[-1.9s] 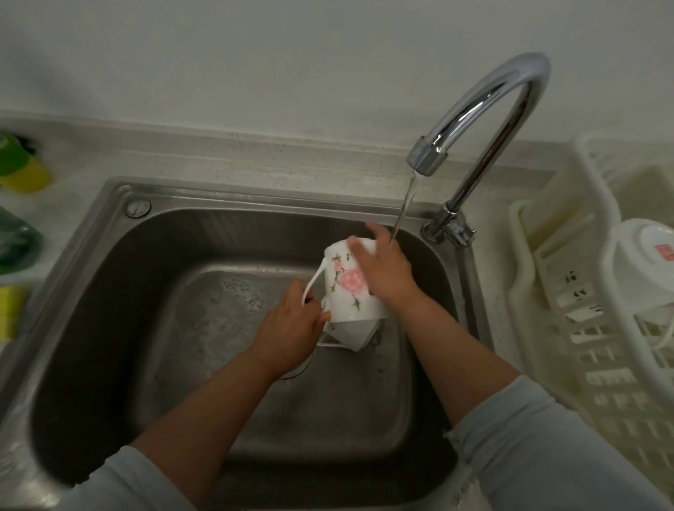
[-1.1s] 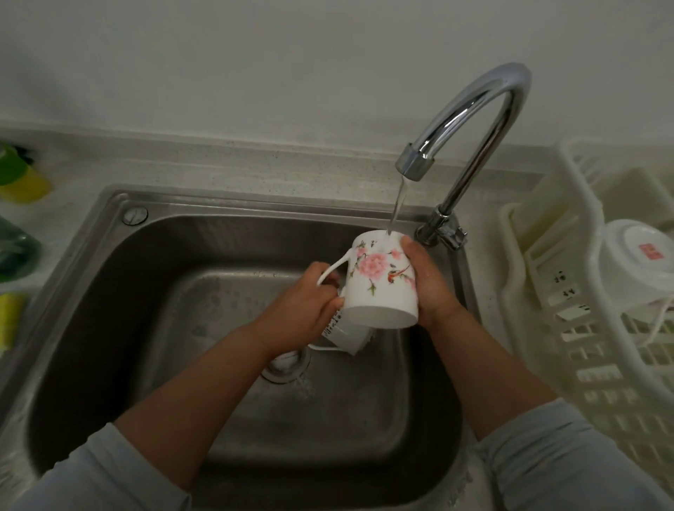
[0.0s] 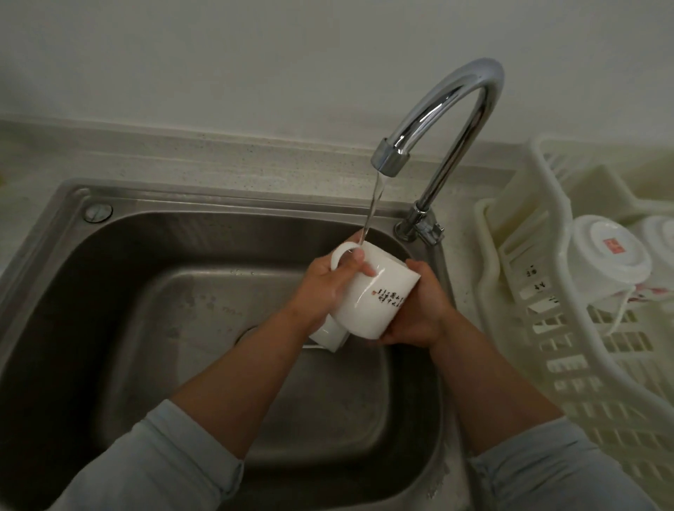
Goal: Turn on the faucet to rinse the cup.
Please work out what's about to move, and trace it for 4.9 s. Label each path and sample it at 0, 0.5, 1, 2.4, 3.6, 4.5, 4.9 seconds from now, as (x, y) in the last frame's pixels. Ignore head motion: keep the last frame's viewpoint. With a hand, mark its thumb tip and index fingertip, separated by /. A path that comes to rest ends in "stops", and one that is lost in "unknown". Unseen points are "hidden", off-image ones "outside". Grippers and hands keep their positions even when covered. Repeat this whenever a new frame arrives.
white floral mug: (374, 292) (381, 293) (379, 272) (366, 289) (380, 291) (343, 298) (329, 295)
left hand: (367, 254)/(377, 279) (394, 299)/(406, 255) (402, 267)/(401, 230) (378, 257)/(384, 235) (395, 289)/(379, 251) (318, 244)/(315, 268) (328, 237)/(318, 257)
right hand: (404, 264)/(366, 280) (406, 251)/(364, 267) (392, 230)/(355, 244) (372, 243)/(350, 248) (386, 256)/(361, 266) (362, 271)/(339, 276) (340, 238)/(346, 250)

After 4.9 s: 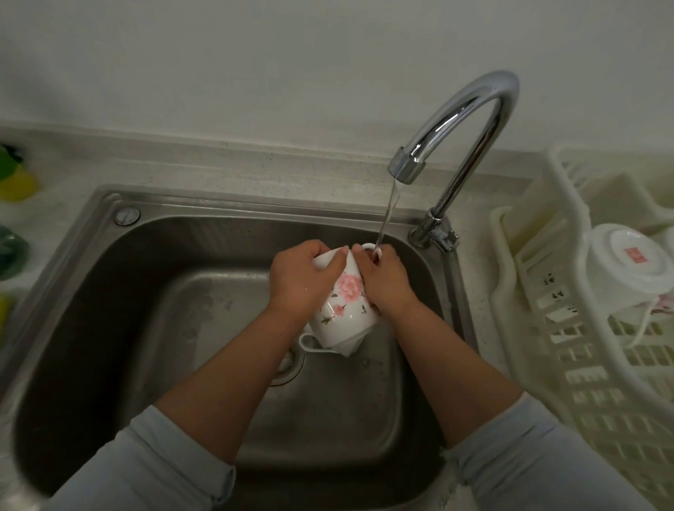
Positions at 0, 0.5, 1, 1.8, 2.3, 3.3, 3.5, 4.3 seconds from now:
white floral mug: (344, 299) (336, 288) (359, 273) (377, 266) (369, 259) (372, 261) (370, 275) (383, 277)
left hand: (344, 242)/(334, 261) (314, 234)/(313, 250) (334, 250)/(342, 257) (396, 252)/(370, 214) (387, 247)/(364, 212) (365, 257)/(343, 245) (375, 275)/(355, 265) (376, 275)/(362, 271)
right hand: (356, 243)/(361, 255) (352, 225)/(352, 245) (381, 239)/(357, 248) (395, 226)/(363, 238) (388, 229)/(356, 257) (390, 285)/(381, 281) (396, 296)/(384, 296) (399, 296)/(396, 298)

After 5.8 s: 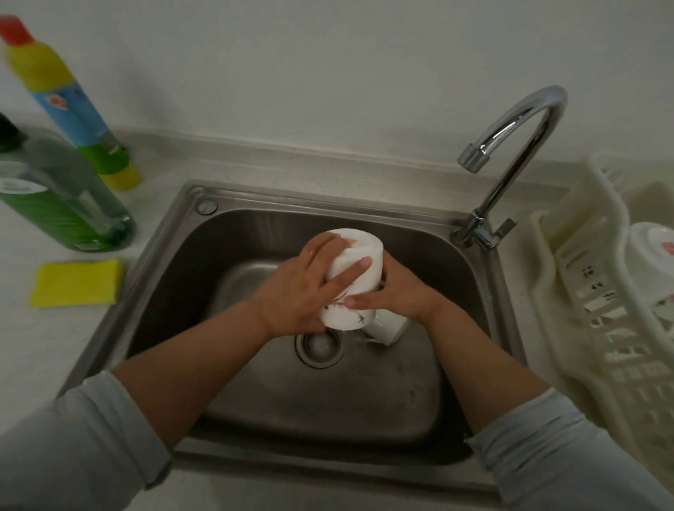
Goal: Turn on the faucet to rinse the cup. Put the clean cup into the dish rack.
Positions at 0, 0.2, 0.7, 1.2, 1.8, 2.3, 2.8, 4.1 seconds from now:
white floral mug: (352, 278) (341, 278) (341, 288) (429, 292) outside outside outside hidden
left hand: (349, 316)/(365, 251) (333, 316)/(357, 248) (316, 329)/(362, 254) (379, 331)/(491, 256) outside outside outside (60, 280)/(21, 270)
right hand: (342, 301)/(347, 253) (328, 301)/(338, 247) (333, 297)/(359, 237) (419, 268)/(431, 223) outside outside outside (97, 259)/(103, 256)

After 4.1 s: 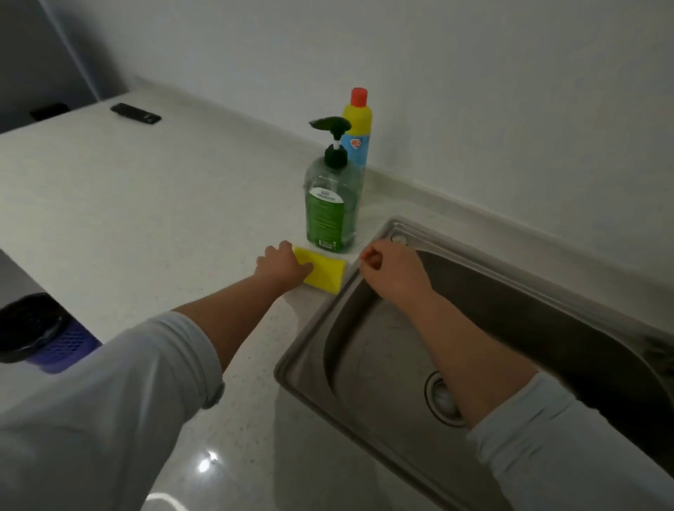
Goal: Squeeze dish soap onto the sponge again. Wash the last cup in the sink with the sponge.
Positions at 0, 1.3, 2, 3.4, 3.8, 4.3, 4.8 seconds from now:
yellow sponge: (319, 270) (292, 126) (293, 110) (525, 303) (588, 382) (575, 399) (559, 410)
left hand: (312, 263)/(286, 247) (296, 123)/(297, 119) (304, 108)/(305, 107) (497, 274)/(486, 264) (563, 370)/(550, 356) (494, 391)/(479, 380) (492, 411)/(494, 417)
right hand: (362, 262)/(361, 261) (332, 134)/(325, 106) (325, 136)/(321, 116) (518, 291)/(512, 290) (578, 370)/(579, 369) (580, 392)/(581, 398) (563, 404)/(564, 415)

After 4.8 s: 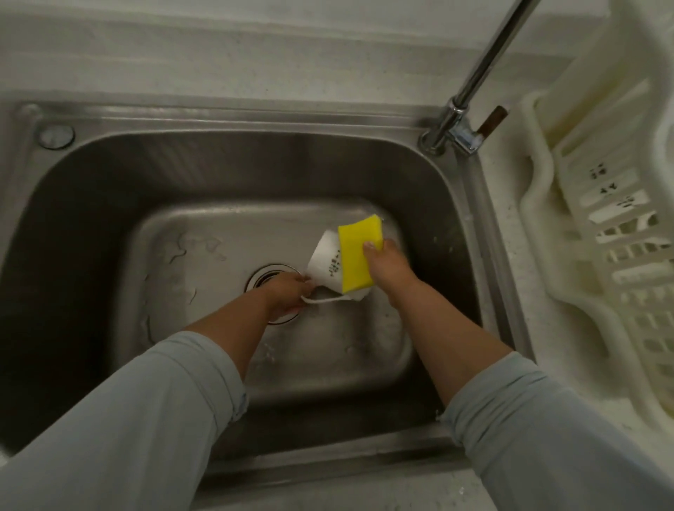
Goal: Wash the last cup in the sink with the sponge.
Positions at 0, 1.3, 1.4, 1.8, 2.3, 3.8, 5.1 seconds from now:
white floral mug: (332, 262) (207, 283) (204, 276) (183, 265) (205, 239) (300, 81) hidden
yellow sponge: (360, 253) (273, 254) (270, 247) (246, 304) hidden hidden hidden
left hand: (314, 285)/(317, 291) (248, 209)/(227, 194) (246, 196)/(224, 182) (247, 133)/(236, 112) (276, 103)/(269, 90) (202, 195)/(235, 189) (145, 265)/(233, 203)
right hand: (366, 241)/(376, 247) (264, 253)/(271, 250) (260, 249)/(245, 239) (205, 301)/(156, 243) (234, 301)/(224, 206) (339, 250)/(309, 179) unknown

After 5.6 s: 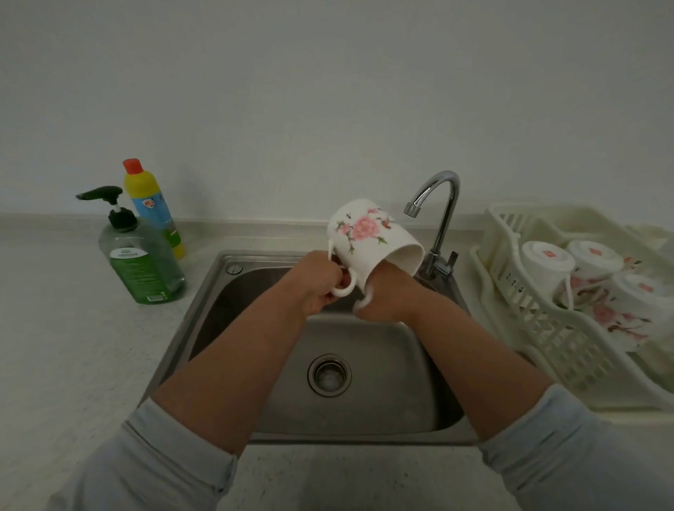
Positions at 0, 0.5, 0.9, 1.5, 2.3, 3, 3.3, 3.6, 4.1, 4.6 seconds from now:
white floral mug: (374, 239) (364, 229) (366, 226) (343, 213) (340, 232) (351, 262) (348, 255) (353, 253) (359, 254) (363, 263)
yellow sponge: hidden hidden hidden (371, 234) hidden hidden (384, 247) hidden hidden hidden
left hand: (339, 285)/(357, 271) (346, 279)/(363, 253) (345, 260)/(360, 251) (346, 263)/(349, 247) (361, 286)/(365, 273) (337, 233)/(349, 241) (334, 231)/(344, 239) (343, 237)/(339, 221) (339, 225)/(352, 234) (351, 239)/(350, 234)
right hand: (355, 306)/(340, 268) (338, 246)/(354, 225) (326, 250)/(332, 228) (326, 226)/(340, 214) (324, 237)/(352, 214) (336, 289)/(329, 264) (334, 266)/(350, 236) (344, 289)/(339, 254) (357, 265)/(355, 237) (355, 288)/(349, 268)

